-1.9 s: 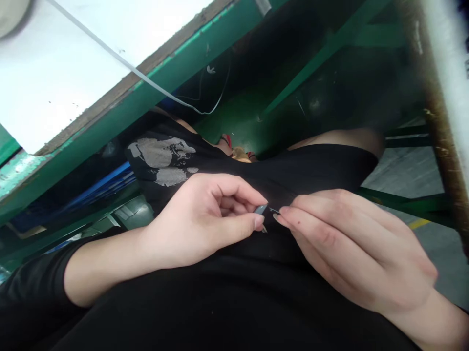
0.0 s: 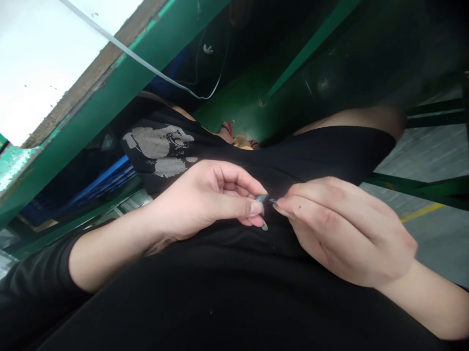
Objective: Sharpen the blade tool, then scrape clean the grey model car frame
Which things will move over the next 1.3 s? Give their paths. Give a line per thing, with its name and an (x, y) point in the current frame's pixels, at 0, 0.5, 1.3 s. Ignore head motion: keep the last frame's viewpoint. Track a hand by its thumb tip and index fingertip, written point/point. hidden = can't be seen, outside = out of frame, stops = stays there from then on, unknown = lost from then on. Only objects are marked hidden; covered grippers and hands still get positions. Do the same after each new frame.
right hand: (290, 205)/(276, 213) (282, 195)/(280, 206) (286, 197)/(276, 204)

